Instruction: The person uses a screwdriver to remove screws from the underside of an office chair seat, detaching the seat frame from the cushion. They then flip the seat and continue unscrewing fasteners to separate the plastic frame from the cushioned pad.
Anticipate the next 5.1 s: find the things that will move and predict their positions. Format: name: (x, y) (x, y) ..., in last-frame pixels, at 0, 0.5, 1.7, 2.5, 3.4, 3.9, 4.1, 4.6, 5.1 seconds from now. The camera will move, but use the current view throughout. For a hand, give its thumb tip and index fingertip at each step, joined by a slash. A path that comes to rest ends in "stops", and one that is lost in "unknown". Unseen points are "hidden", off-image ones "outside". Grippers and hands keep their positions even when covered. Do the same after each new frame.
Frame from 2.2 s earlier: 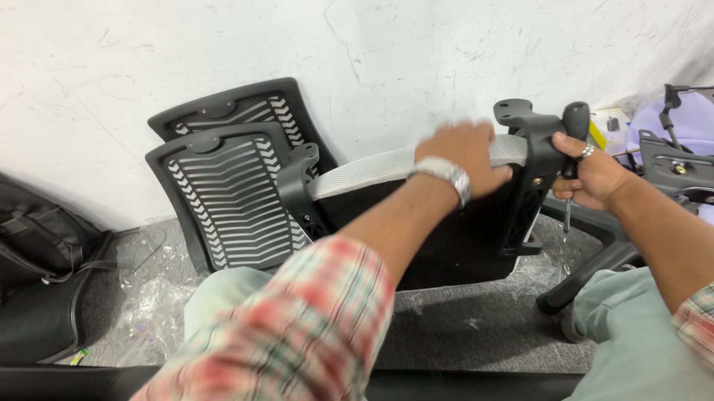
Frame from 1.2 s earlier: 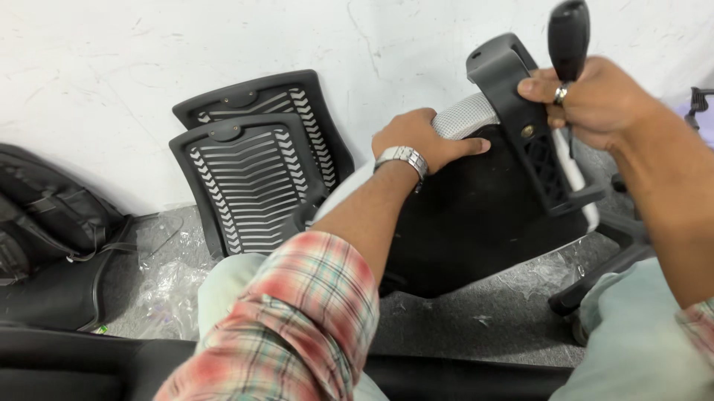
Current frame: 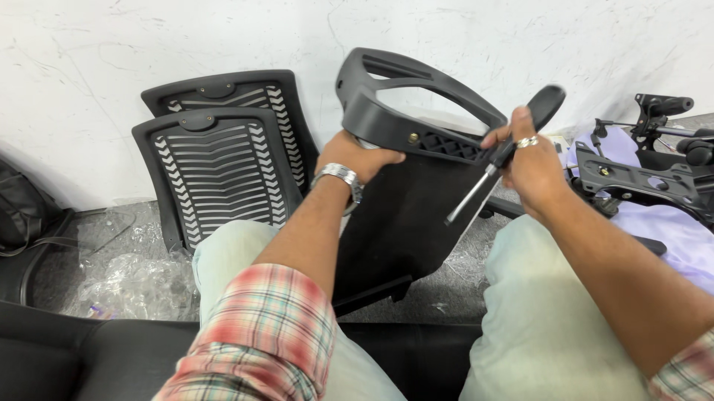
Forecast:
office chair seat with black armrests: (404, 200) (396, 191) (404, 213) (413, 217) (411, 211) stops
black-handled screwdriver: (504, 154) (516, 182) (503, 230) (500, 232) (504, 228) (504, 223) stops
left hand: (400, 160)/(374, 139) (377, 149)/(350, 134) (407, 191)/(390, 160) (442, 185)/(396, 154) (440, 186)/(402, 161) (442, 185)/(401, 157) stops
right hand: (522, 109)/(488, 151) (503, 187)/(500, 179) (528, 271)/(517, 235) (513, 272)/(507, 234) (533, 244)/(509, 254) (516, 252)/(519, 243) (517, 251)/(524, 231) (535, 233)/(510, 243) (514, 250)/(527, 228)

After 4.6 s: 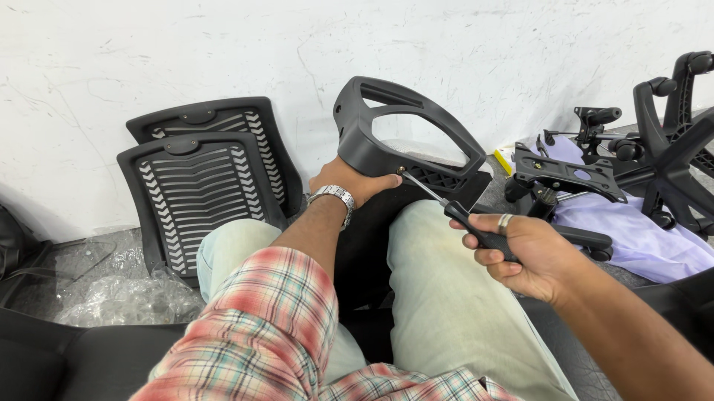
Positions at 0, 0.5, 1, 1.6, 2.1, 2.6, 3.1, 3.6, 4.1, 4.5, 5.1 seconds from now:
black-handled screwdriver: (455, 212) (454, 209) (456, 214) (457, 217) (457, 214) (455, 215) (457, 219) (453, 215) (451, 225) (451, 220) (453, 227)
left hand: (400, 187)/(364, 168) (399, 188)/(363, 169) (400, 188)/(363, 166) (400, 190)/(364, 168) (399, 189)/(362, 170) (399, 189)/(361, 166) (399, 190)/(362, 162) (378, 130)/(359, 149) (381, 140)/(374, 151) stops
right hand: (478, 218)/(460, 229) (464, 234)/(475, 216) (478, 222)/(460, 232) (479, 218)/(466, 232) (465, 239)/(471, 215) (471, 225)/(456, 239) (469, 219)/(461, 232) (461, 226)/(456, 239) (463, 227)/(446, 242) (460, 237)/(463, 239) (467, 230)/(452, 251)

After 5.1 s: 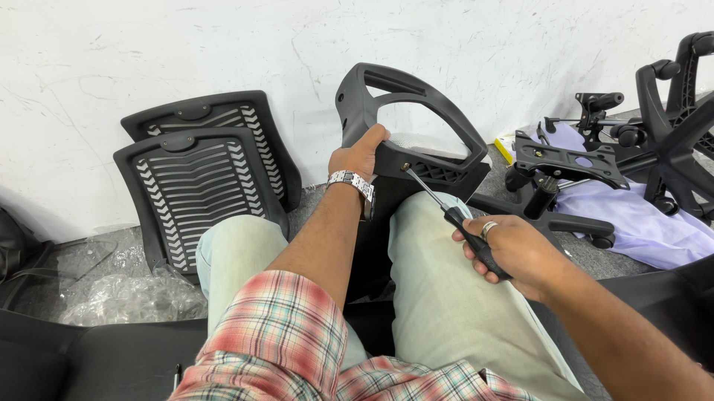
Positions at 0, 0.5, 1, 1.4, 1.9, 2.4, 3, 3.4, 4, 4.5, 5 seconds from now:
black-handled screwdriver: (456, 218) (460, 215) (462, 215) (463, 215) (464, 213) (465, 213) (462, 207) (462, 211) (464, 209) (469, 206) (469, 201)
left hand: (385, 133)/(374, 149) (388, 133)/(378, 149) (391, 135)/(378, 149) (390, 135)/(379, 151) (390, 134)/(379, 150) (391, 149)/(328, 166) (445, 186)/(461, 206) (443, 187)/(460, 207) (443, 183)/(461, 201) (429, 176)/(438, 177) (418, 170)/(439, 181)
right hand: (470, 221)/(455, 243) (462, 226)/(476, 228) (462, 232)/(472, 230) (474, 217)/(469, 239) (470, 227)/(471, 230) (472, 227)/(470, 231) (468, 226)/(472, 225) (486, 222)/(476, 236) (484, 214)/(477, 229) (492, 207)/(470, 222) (482, 209)/(477, 227)

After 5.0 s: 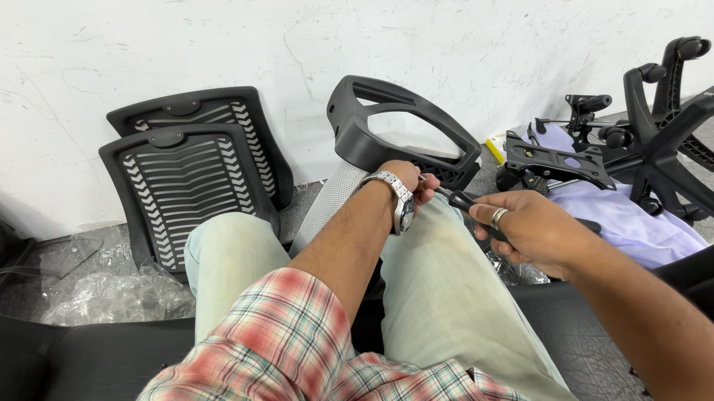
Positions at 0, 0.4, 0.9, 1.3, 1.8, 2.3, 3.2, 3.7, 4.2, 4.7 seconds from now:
left hand: (410, 170)/(431, 181) (413, 166)/(430, 179) (422, 167)/(439, 183) stops
right hand: (473, 209)/(468, 227) (470, 210)/(468, 225) (482, 203)/(475, 211) (471, 221)/(463, 212) (488, 202)/(470, 216) (468, 219)/(469, 193) (469, 224)/(472, 209) (483, 215)/(478, 226) (470, 222)/(465, 213) (472, 229)/(480, 211)

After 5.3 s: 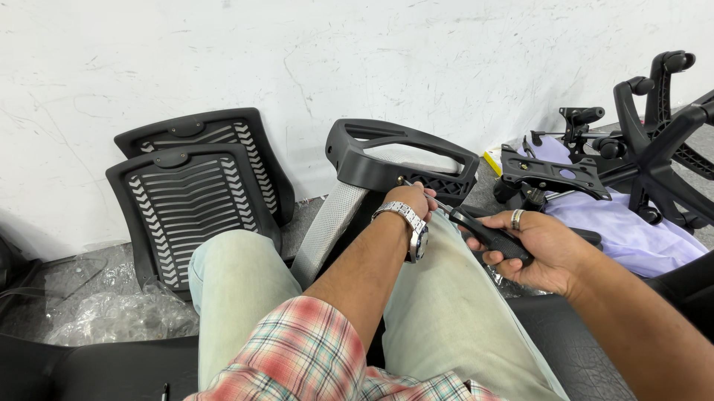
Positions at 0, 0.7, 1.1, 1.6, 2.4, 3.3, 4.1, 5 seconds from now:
right hand: (489, 220)/(477, 233) (485, 222)/(474, 218) (484, 231)/(476, 216) (489, 207)/(483, 220) (496, 218)/(486, 227) (484, 226)/(478, 212) (494, 209)/(479, 215) (487, 212)/(478, 202)

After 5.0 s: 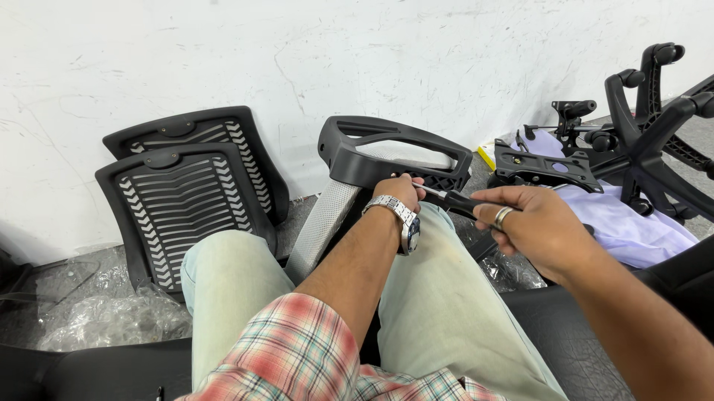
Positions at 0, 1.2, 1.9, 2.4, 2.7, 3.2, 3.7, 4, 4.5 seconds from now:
right hand: (479, 208)/(469, 198) (495, 195)/(483, 217) (497, 201)/(475, 207) (475, 225)/(475, 203) (490, 192)/(475, 209) (469, 229)/(466, 204) (488, 214)/(472, 207) (465, 240)/(464, 198) (474, 224)/(474, 208)

